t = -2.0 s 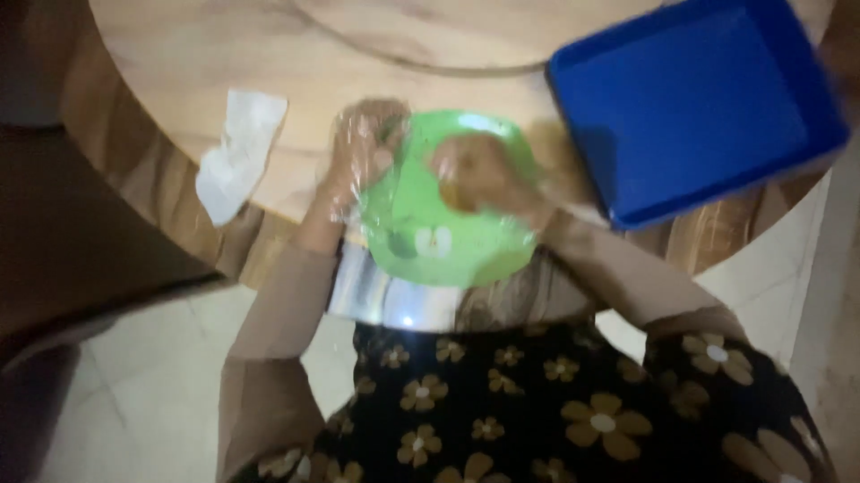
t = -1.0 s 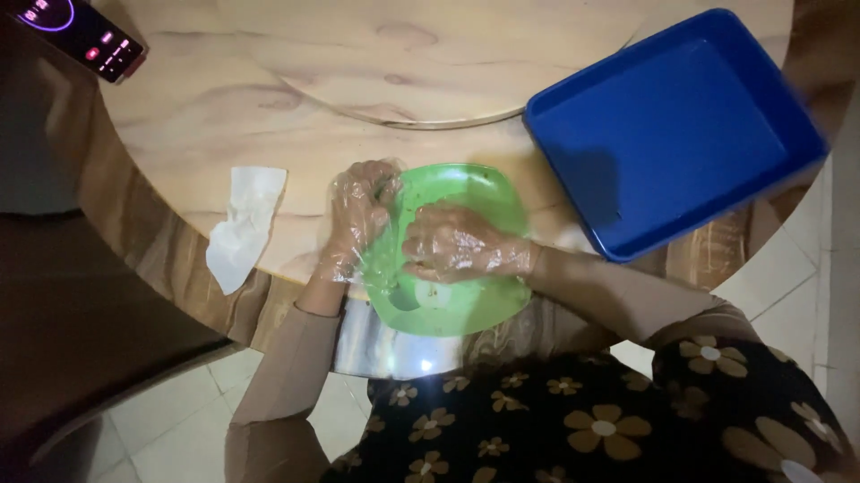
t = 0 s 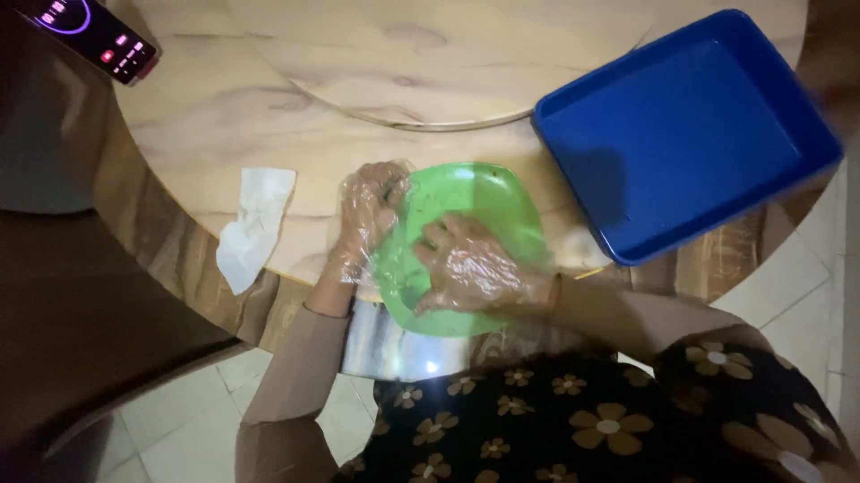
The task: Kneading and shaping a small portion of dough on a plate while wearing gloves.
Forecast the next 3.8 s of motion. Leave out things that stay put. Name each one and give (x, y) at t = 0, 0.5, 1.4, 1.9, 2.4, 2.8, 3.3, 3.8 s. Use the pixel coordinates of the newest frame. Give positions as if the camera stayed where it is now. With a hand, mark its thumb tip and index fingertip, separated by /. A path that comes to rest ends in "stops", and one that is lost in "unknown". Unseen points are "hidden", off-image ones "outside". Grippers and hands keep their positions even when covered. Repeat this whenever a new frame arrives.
yellow-brown dough: (450, 268) (441, 267) (433, 256) (455, 242) (451, 246) (441, 239) (447, 249) (441, 270)
right hand: (414, 305)/(417, 253) (415, 277)/(424, 258) (412, 283)/(417, 240) (438, 229)/(427, 229) (424, 274)/(421, 235) (416, 243)/(443, 244) (413, 269)/(419, 235) (411, 291)/(428, 257)

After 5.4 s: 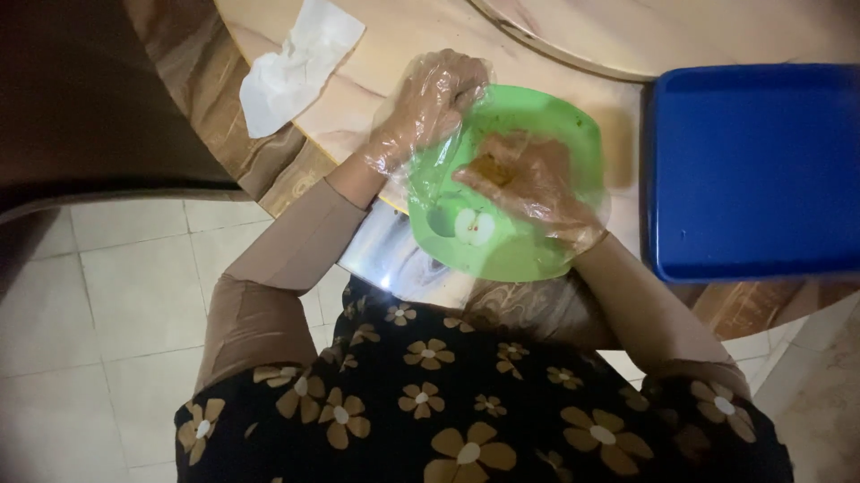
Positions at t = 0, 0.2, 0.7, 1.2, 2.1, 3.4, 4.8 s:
yellow-brown dough: (492, 169) (491, 159) (470, 195) (533, 167) (531, 205) (560, 220) (517, 198)
green plastic plate: (505, 182) (502, 183) (503, 185) (508, 192) (516, 195) (514, 192) (517, 198)
left hand: (482, 79)/(475, 87) (466, 81)/(464, 98) (471, 81)/(469, 97) (483, 97)/(490, 93) (568, 222)/(557, 189) (594, 250)/(600, 191) (550, 240)/(528, 178)
right hand: (472, 160)/(465, 147) (460, 193)/(496, 167) (443, 215)/(464, 174) (525, 158)/(513, 126) (559, 211)/(551, 213) (564, 193)/(563, 191) (569, 201)/(562, 158)

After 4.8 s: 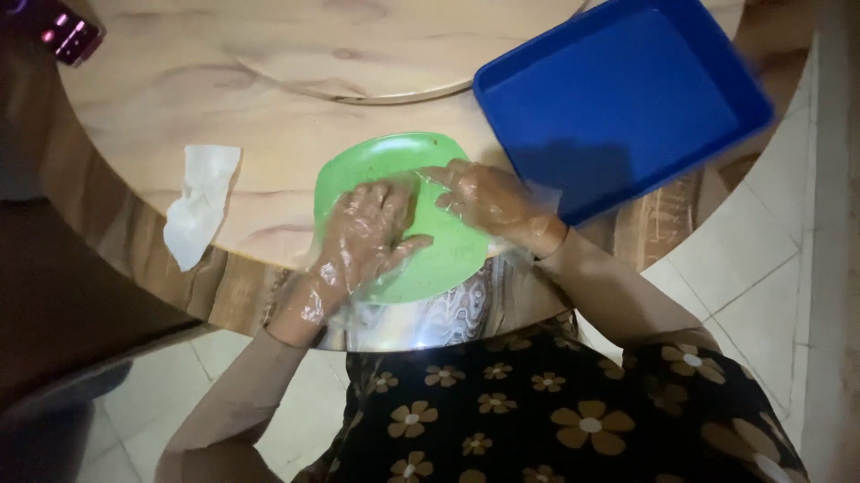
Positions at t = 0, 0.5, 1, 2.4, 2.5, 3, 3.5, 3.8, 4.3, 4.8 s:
yellow-brown dough: (396, 217) (404, 205) (411, 200) (411, 199) (411, 195) (401, 186) (412, 202) (414, 193) (418, 206) (409, 219)
left hand: (437, 239)/(402, 198) (416, 199)/(401, 202) (419, 196)/(407, 205) (429, 190)/(413, 194) (433, 188)/(406, 202) (431, 169)/(400, 204) (439, 211)/(422, 171) (436, 203)/(421, 180) (442, 204)/(411, 205) (437, 247)/(408, 190)
right hand: (440, 201)/(422, 170) (435, 202)/(424, 177) (434, 201)/(424, 174) (441, 196)/(420, 170) (441, 203)/(421, 172) (441, 202)/(448, 192) (431, 223)/(424, 195) (447, 204)/(442, 182) (436, 190)/(420, 175) (437, 197)/(420, 172)

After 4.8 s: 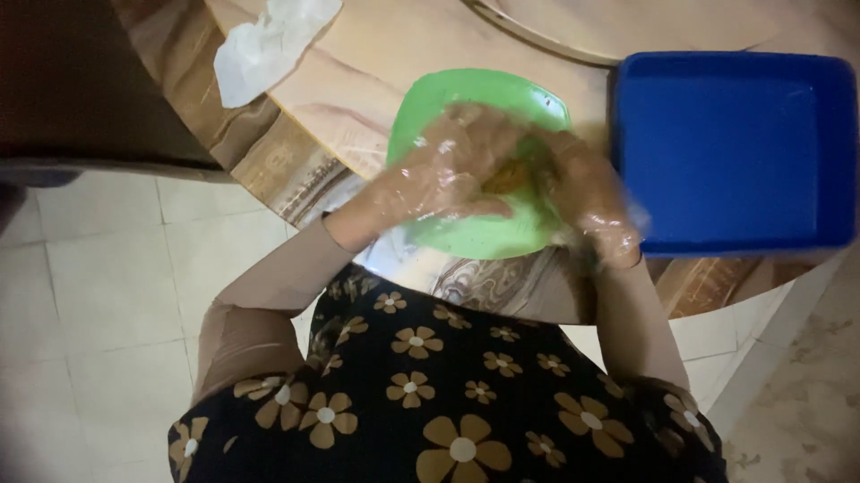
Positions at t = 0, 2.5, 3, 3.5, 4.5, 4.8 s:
yellow-brown dough: (505, 176) (487, 178) (483, 160) (477, 164) (479, 165) (478, 157)
left hand: (520, 218)/(519, 147) (459, 139)/(497, 135) (467, 200)/(473, 163) (447, 180)/(447, 174) (473, 175)/(472, 152) (470, 169)/(469, 157)
right hand: (525, 165)/(520, 131) (525, 173)/(487, 162) (491, 183)/(489, 134) (470, 178)/(468, 138) (487, 165)/(487, 153) (496, 174)/(486, 162)

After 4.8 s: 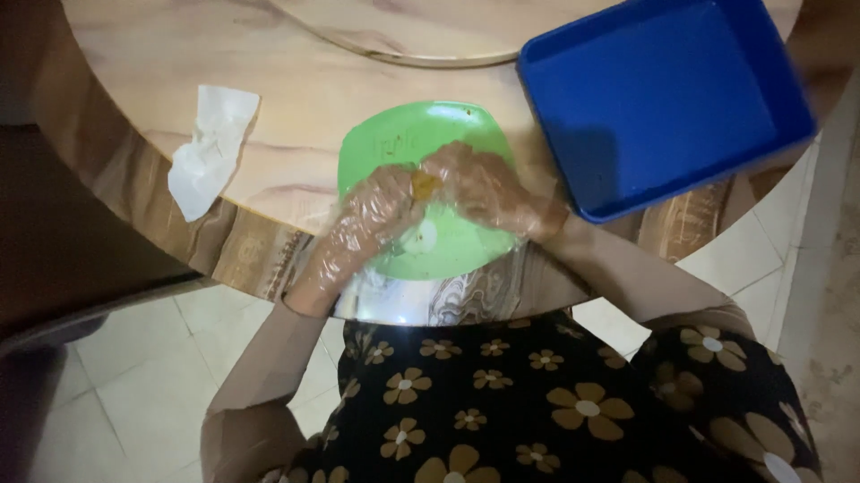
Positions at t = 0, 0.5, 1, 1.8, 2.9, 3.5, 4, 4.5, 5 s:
yellow-brown dough: (423, 185) (421, 195) (423, 190) (418, 183) (426, 175) (429, 188) (423, 194) (430, 205) (430, 192)
left hand: (420, 198)/(416, 187) (426, 198)/(414, 175) (410, 202)/(403, 190) (412, 199)/(407, 174) (414, 201)/(407, 161) (418, 210)/(409, 179) (418, 218)/(417, 173) (461, 233)/(421, 176) (448, 212)/(422, 187)
right hand: (445, 194)/(434, 186) (427, 192)/(433, 177) (444, 191)/(435, 181) (449, 191)/(439, 187) (512, 200)/(481, 187) (441, 195)/(437, 168) (425, 241)/(389, 164) (418, 204)/(406, 171) (427, 209)/(413, 162)

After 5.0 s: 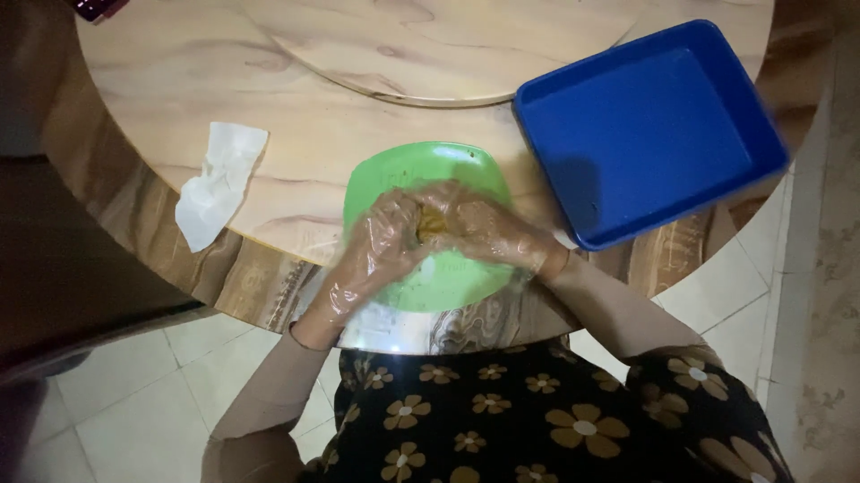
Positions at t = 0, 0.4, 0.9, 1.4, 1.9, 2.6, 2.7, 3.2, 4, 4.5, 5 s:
yellow-brown dough: (431, 223) (429, 218) (427, 218) (418, 223) (395, 235) (424, 233) (423, 236) (405, 220) (415, 232) (412, 215) (429, 229)
left hand: (448, 241)/(423, 218) (436, 228)/(423, 234) (409, 252)/(403, 222) (404, 265)/(399, 235) (363, 238)/(350, 190) (367, 225)/(348, 187) (365, 227)/(348, 187) (371, 222)/(346, 185) (373, 222)/(347, 190) stops
right hand: (430, 240)/(416, 196) (434, 218)/(427, 203) (445, 240)/(432, 205) (438, 236)/(425, 199) (379, 240)/(404, 221) (405, 256)/(395, 218) (411, 259)/(394, 215) (395, 214)/(407, 209) (388, 252)/(387, 209) (385, 212)/(409, 214) (386, 251)/(404, 232)

